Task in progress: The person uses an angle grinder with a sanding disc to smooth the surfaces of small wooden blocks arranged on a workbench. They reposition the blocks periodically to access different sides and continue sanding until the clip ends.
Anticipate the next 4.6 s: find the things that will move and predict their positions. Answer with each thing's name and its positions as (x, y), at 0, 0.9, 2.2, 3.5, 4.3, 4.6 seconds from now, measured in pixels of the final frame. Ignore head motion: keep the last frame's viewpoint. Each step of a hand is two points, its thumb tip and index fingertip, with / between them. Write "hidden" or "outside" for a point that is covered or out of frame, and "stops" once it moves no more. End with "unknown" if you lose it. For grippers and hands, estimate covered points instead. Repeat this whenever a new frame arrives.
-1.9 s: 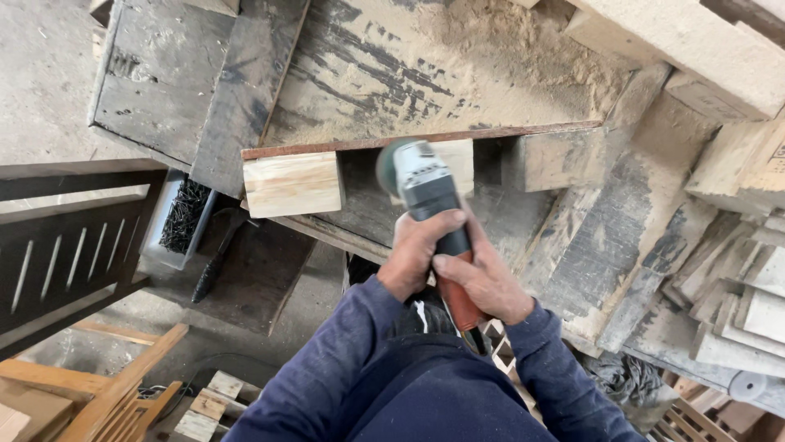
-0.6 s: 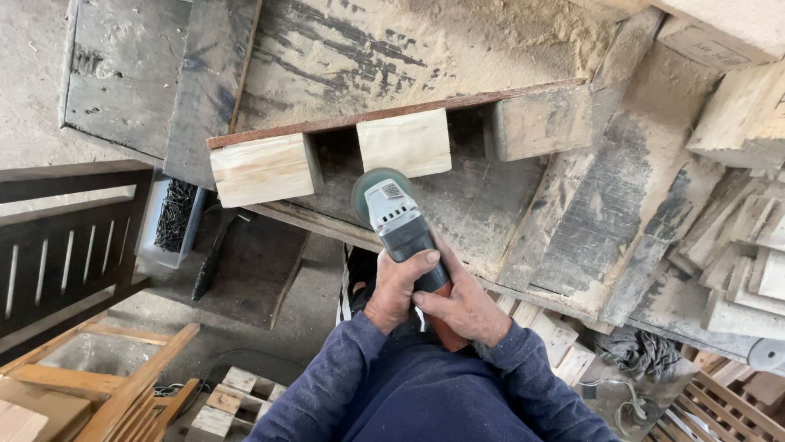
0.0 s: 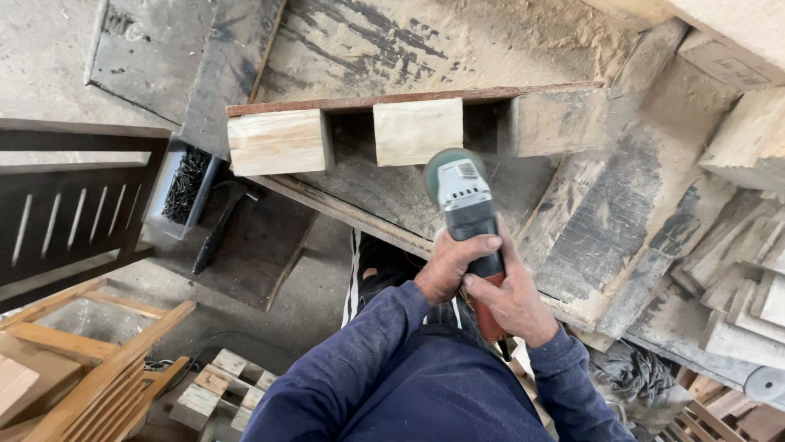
angle grinder with sanding disc: (471, 226) (496, 198) (556, 163) (627, 150) (657, 161) (600, 170)
left hand: (489, 243)/(490, 229) (519, 210)/(523, 203) (583, 174)/(576, 172) (660, 161)/(649, 160) (686, 178)/(678, 175) (627, 183)/(620, 178)
right hand: (466, 281)/(493, 214) (483, 252)/(526, 192) (560, 209)/(577, 157) (620, 197)/(653, 145) (638, 204)/(662, 175) (594, 219)/(625, 164)

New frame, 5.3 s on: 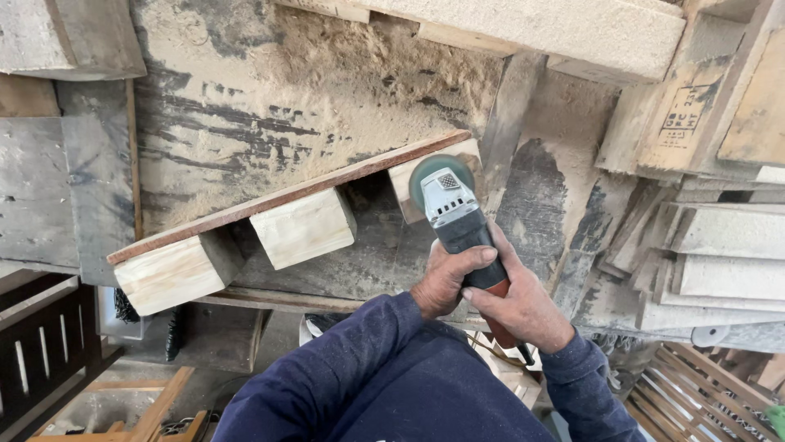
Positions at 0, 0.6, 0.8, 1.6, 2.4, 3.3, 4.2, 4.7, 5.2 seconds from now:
angle grinder with sanding disc: (464, 236) (499, 226) (510, 226) (453, 269) (477, 273) (501, 272) (445, 269) (490, 252) (524, 241)
left hand: (487, 253)/(489, 233) (525, 244)/(524, 224) (535, 244)/(535, 225) (480, 285)/(479, 265) (501, 297)/(502, 276) (522, 301)/(525, 273) (472, 290)/(474, 269) (516, 272)/(518, 250) (547, 267)/(549, 244)
right hand: (468, 294)/(491, 220) (495, 284)/(526, 212) (504, 282)/(539, 211) (456, 329)/(479, 251) (472, 330)/(502, 259) (488, 333)/(529, 260) (451, 331)/(474, 252) (489, 310)/(516, 239) (507, 299)/(544, 233)

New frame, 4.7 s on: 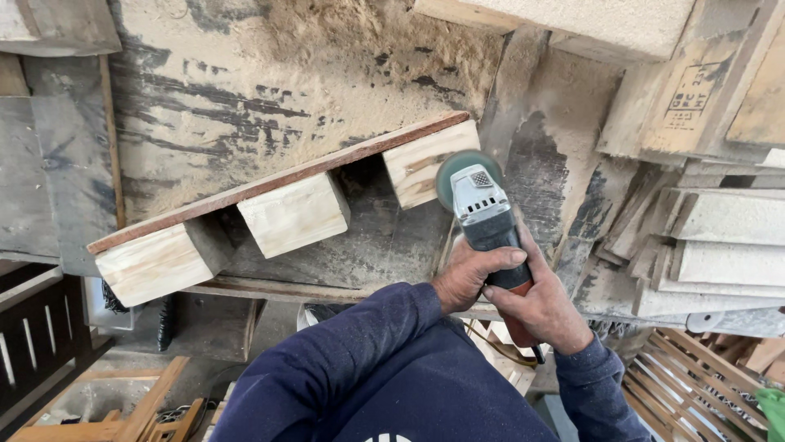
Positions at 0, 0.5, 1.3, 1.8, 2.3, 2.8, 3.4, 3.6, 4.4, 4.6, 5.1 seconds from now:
angle grinder with sanding disc: (491, 235) (525, 223) (456, 230) (505, 223) (529, 229) (430, 250) (466, 259) (474, 247) (503, 247) (511, 231) (507, 257)
left hand: (517, 255)/(519, 233) (549, 249)/(551, 226) (483, 246)/(485, 225) (528, 244)/(529, 221) (551, 250)/(553, 227) (457, 264)/(456, 246) (494, 272)/(495, 255) (500, 270)/(500, 254) (531, 265)/(532, 252) (534, 265)/(535, 251) (537, 262)/(537, 241)
right hand: (489, 294)/(517, 221) (508, 282)/(545, 215) (459, 289)/(480, 211) (495, 280)/(532, 207) (505, 287)/(551, 218) (435, 313)/(454, 234) (463, 317)/(487, 240) (474, 310)/(501, 239) (496, 303)/(519, 239) (500, 298)/(521, 246) (501, 296)/(535, 233)

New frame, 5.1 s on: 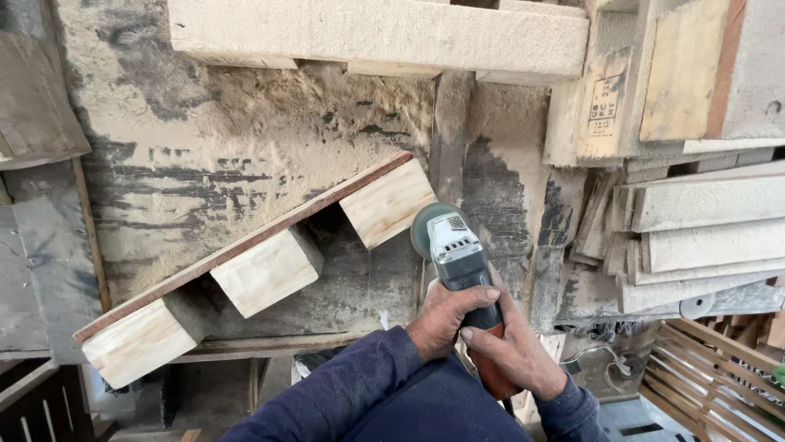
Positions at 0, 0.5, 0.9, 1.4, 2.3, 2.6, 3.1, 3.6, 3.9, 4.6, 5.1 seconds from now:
angle grinder with sanding disc: (464, 276) (456, 247) (437, 269) (494, 254) (420, 293) (457, 276) (490, 256) (390, 272) (419, 257) (470, 234) (398, 244)
left hand: (489, 277)/(487, 256) (481, 272)/(483, 259) (462, 287)/(461, 266) (518, 278)/(517, 256) (445, 309)/(443, 288) (483, 293)/(480, 271) (513, 280)/(513, 255) (417, 286)/(419, 261) (445, 270)/(445, 248) (496, 249)/(493, 230) (423, 256)/(420, 242)
right hand: (464, 315)/(488, 248) (459, 313)/(480, 242) (448, 327)/(463, 250) (490, 310)/(518, 243) (432, 350)/(440, 272) (462, 330)/(476, 257) (481, 313)/(512, 241) (410, 331)/(415, 249) (432, 314)/(439, 236) (465, 287)/(494, 219) (406, 298)/(420, 234)

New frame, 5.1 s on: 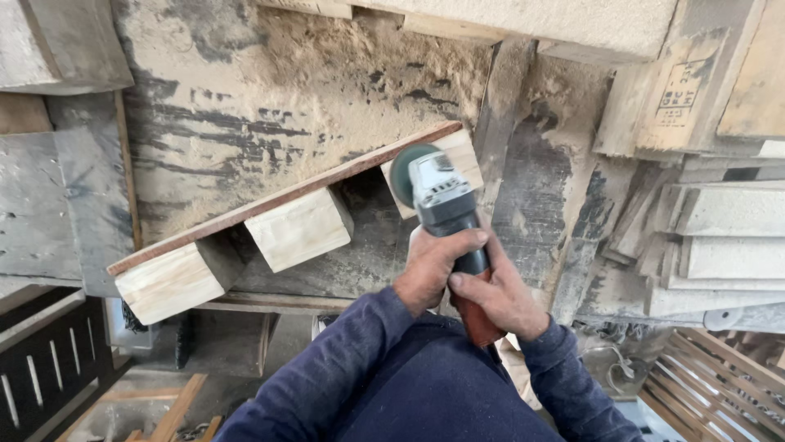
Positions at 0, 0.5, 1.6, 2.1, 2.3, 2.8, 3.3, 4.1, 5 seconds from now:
angle grinder with sanding disc: (450, 223) (396, 266) (389, 258) (465, 249) (474, 241) (418, 247) (390, 292) (431, 302) (516, 271)
left hand: (479, 239)/(475, 224) (425, 279)/(425, 264) (415, 273)/(416, 259) (485, 266)/(485, 250) (497, 255)/(498, 245) (438, 263)/(441, 252) (408, 312)/(414, 295) (449, 322)/(451, 299) (538, 296)/(536, 271)
right hand: (452, 278)/(469, 217) (406, 329)/(416, 251) (396, 319)/(412, 244) (451, 299)/(474, 247) (463, 289)/(491, 238) (409, 298)/(428, 256) (384, 349)/(412, 282) (417, 360)/(450, 292) (501, 322)/(539, 262)

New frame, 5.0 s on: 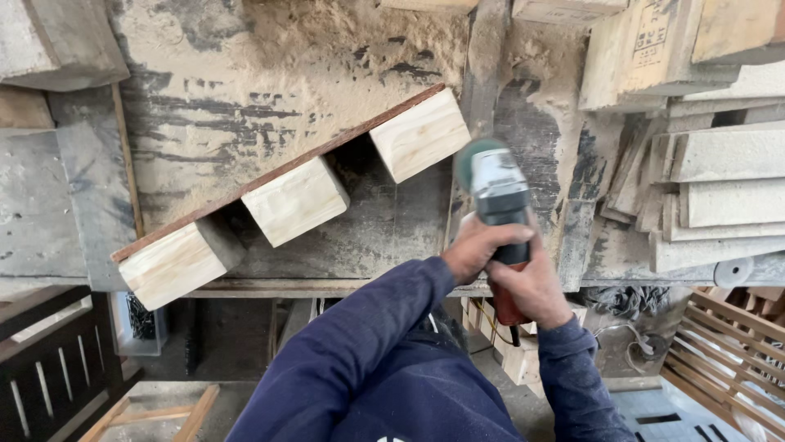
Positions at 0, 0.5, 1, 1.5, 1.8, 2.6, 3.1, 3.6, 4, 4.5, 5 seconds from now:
angle grinder with sanding disc: (502, 215) (451, 242) (410, 241) (404, 242) (418, 235) (421, 244) (414, 253) (416, 250) (329, 294) (219, 342) (182, 350)
wooden board with three attached blocks: (293, 198) (293, 198) (276, 180) (131, 127) (139, 176) (249, 166) (262, 172) (241, 205) stops
left hand: (525, 233)/(523, 215) (469, 286)/(461, 239) (293, 223)/(267, 131) (168, 141)/(17, 77) (127, 172)/(75, 224) (278, 197)/(217, 121) (286, 214)/(240, 137) (311, 244)/(265, 201) (343, 310)/(352, 286) (240, 336)/(243, 314) (199, 342)/(213, 322)
right hand: (492, 266)/(524, 206) (447, 265)/(452, 239) (380, 271)/(401, 234) (375, 276)/(390, 245) (389, 271)/(404, 238) (392, 275)/(414, 238) (380, 277)/(405, 246) (391, 291)/(417, 250) (333, 337)/(334, 275) (227, 381)/(212, 317) (195, 389)/(182, 316)

